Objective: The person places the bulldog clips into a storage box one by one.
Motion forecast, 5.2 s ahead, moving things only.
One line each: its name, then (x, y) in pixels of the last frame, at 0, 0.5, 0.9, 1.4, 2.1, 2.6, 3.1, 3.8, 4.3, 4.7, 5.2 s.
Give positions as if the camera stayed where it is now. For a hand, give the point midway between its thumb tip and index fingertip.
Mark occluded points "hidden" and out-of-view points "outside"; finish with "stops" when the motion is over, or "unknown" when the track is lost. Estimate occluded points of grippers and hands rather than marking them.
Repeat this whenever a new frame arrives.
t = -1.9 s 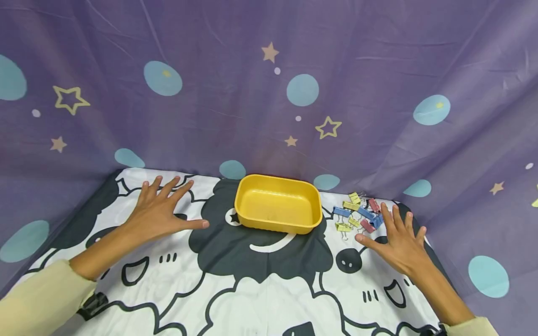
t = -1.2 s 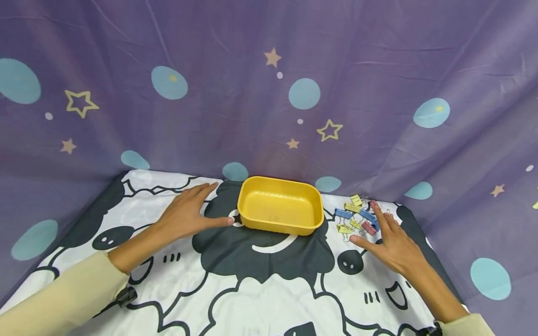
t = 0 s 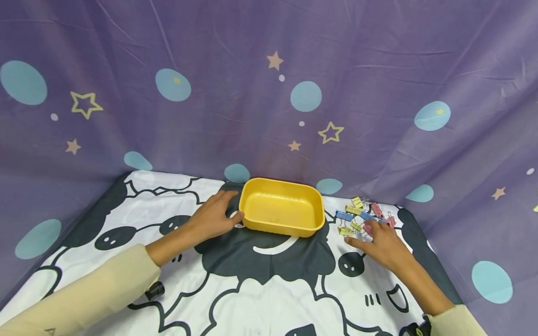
left hand: (234, 202) (239, 206) (243, 217) (243, 224) (244, 224) (244, 224) (244, 225) (244, 224) (244, 224) (242, 223) (236, 219)
right hand: (350, 231) (345, 232) (342, 232) (342, 234) (345, 230) (345, 230) (345, 228) (346, 228) (347, 226) (348, 222) (346, 217)

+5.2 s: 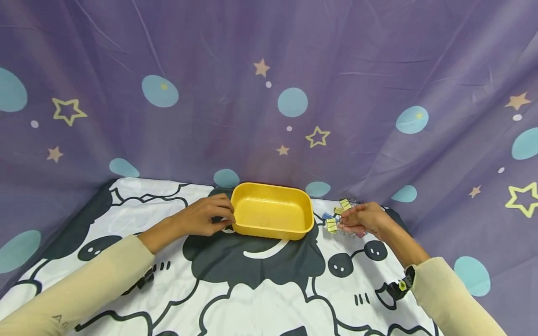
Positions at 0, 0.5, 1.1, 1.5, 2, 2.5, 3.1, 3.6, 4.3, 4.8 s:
yellow bulldog clip: (331, 225) (329, 217) (323, 205) (311, 204) (295, 207) (284, 211) (271, 214) (261, 218) (248, 221) (249, 220)
right hand: (335, 219) (332, 209) (326, 198) (315, 196) (298, 200) (286, 204) (274, 205) (263, 210) (251, 211) (261, 206)

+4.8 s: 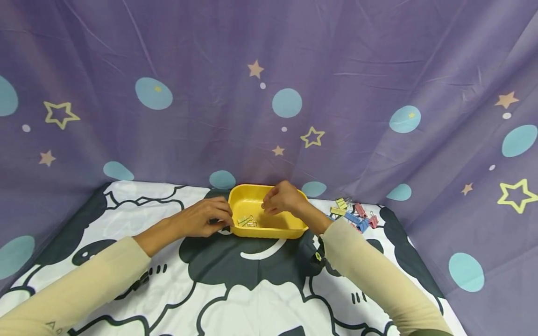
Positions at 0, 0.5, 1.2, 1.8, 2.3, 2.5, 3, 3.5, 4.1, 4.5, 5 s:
right hand: (257, 206) (262, 211) (276, 204) (286, 203) (295, 200) (301, 200) (309, 202) (315, 208) (323, 215) stops

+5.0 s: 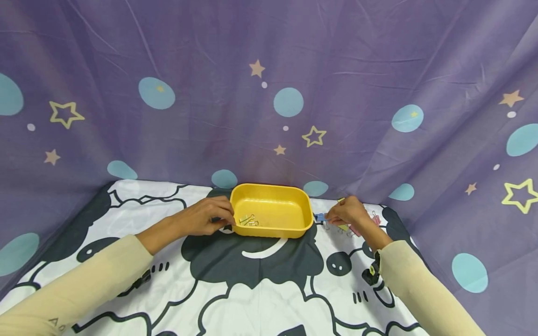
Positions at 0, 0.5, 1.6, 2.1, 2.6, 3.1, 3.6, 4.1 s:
blue bulldog clip: (320, 218) (317, 221) (320, 208) (317, 202) (311, 196) (298, 197) (289, 198) (277, 200)
right hand: (321, 216) (322, 214) (326, 201) (323, 192) (317, 184) (302, 185) (293, 187) (281, 189)

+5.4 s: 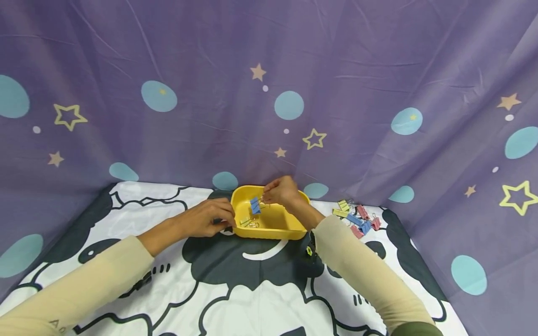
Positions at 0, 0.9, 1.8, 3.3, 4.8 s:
blue bulldog clip: (256, 206) (247, 213) stops
right hand: (257, 194) (268, 194) (303, 189) (367, 211) (366, 214)

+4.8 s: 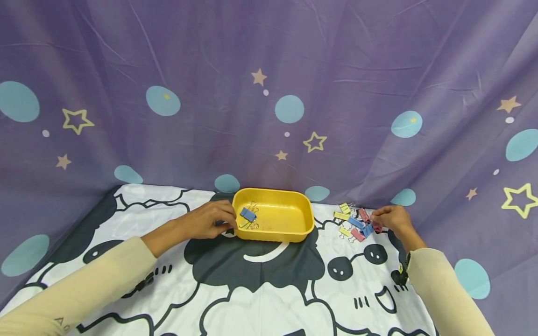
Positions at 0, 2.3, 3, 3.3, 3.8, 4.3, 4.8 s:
pink bulldog clip: (377, 227) (377, 228) (376, 226) (370, 222) (359, 216) (344, 209) (333, 205)
right hand: (367, 217) (382, 226) (383, 223) (378, 218) (363, 211) (348, 206) (337, 201)

